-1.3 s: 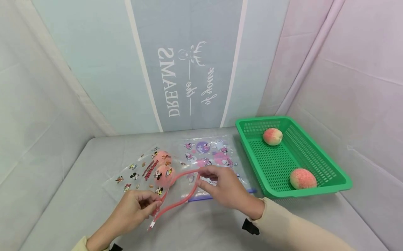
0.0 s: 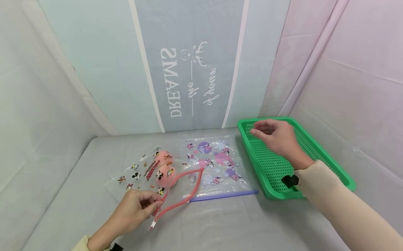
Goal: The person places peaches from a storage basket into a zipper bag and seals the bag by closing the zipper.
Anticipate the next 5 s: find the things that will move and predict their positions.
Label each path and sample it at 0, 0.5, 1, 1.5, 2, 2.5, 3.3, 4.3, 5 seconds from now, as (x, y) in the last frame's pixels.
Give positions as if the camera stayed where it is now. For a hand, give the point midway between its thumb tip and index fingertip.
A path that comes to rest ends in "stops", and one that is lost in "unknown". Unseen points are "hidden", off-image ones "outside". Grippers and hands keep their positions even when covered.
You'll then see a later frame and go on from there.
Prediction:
pink and yellow peach: (274, 137) (274, 137) (274, 137) (274, 137) (273, 138) (273, 137) (270, 140) (271, 126) (256, 130)
right hand: (256, 130) (266, 119) (276, 118) (279, 124) (279, 129) (282, 134) (277, 134) (280, 124) (264, 127)

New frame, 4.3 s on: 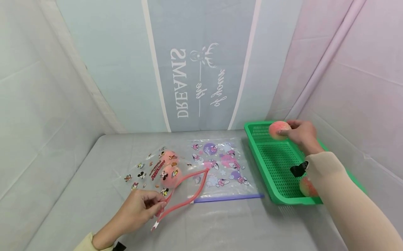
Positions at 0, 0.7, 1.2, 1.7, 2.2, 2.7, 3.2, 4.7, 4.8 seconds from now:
pink and yellow peach: (280, 130) (265, 134) (254, 140) (244, 148) (230, 161) (220, 172) (210, 183) (186, 191) (184, 191)
right hand: (288, 128) (271, 131) (260, 137) (250, 145) (236, 159) (225, 171) (215, 183) (189, 191) (187, 191)

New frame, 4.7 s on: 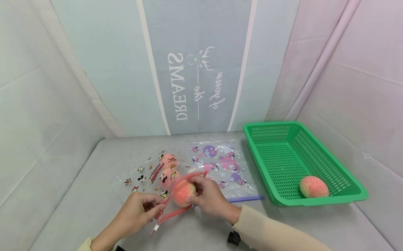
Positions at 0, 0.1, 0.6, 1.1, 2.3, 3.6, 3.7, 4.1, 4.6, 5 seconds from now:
pink and yellow peach: (184, 193) (183, 193) (176, 187) (171, 179) (176, 179) (176, 179) (176, 179) (176, 179) (175, 180) (174, 184)
pink peach: (169, 178) (169, 178) (169, 178) (169, 178) (169, 178) (169, 178) (169, 178) (169, 178) (149, 175) (148, 176)
left hand: (167, 211) (167, 211) (167, 213) (167, 213) (167, 214) (156, 229) (153, 237) (155, 234) (147, 234) (135, 230)
right hand: (187, 193) (186, 193) (179, 194) (176, 178) (191, 195) (207, 179) (207, 179) (208, 179) (210, 183) (212, 191)

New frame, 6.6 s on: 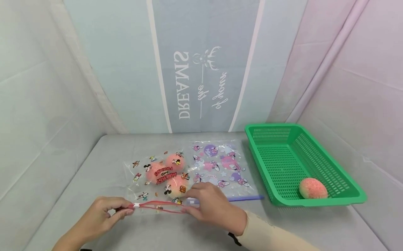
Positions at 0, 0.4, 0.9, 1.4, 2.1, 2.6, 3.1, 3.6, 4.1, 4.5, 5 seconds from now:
left hand: (132, 216) (133, 216) (133, 216) (134, 217) (134, 219) (132, 217) (126, 214) (126, 214) (125, 213) (124, 212) (121, 211)
right hand: (184, 206) (155, 205) (140, 210) (136, 211) (138, 215) (140, 214) (149, 213) (158, 214) (169, 213) (174, 212) (182, 211)

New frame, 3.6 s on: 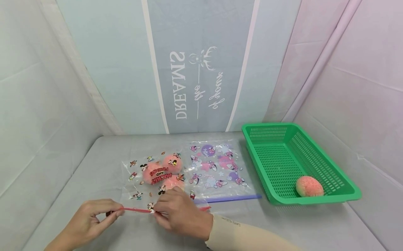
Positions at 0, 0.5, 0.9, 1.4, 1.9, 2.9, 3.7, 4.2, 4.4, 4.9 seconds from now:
clear Mickey bag with red zipper: (161, 181) (161, 181) (161, 180) (160, 180) (159, 179) (156, 180) (147, 190) (145, 194) stops
pink and yellow peach: (174, 184) (173, 185) (174, 186) (173, 184) (172, 185) (169, 186) (161, 189) stops
left hand: (123, 217) (122, 215) (121, 214) (118, 213) (114, 213) (105, 213) (95, 232) (93, 236) (96, 225) (125, 208)
right hand: (156, 215) (167, 214) (172, 213) (180, 212) (189, 210) (199, 208) (190, 225) (188, 232) (189, 227) (202, 208)

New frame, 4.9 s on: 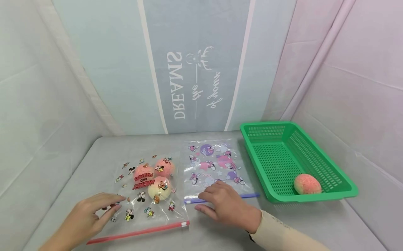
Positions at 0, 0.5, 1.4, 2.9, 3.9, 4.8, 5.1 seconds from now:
left hand: (123, 208) (147, 203) (180, 204) (207, 202) (204, 201) (205, 204) (203, 205)
right hand: (200, 207) (208, 200) (218, 197) (223, 202) (224, 204) (226, 212) (230, 213)

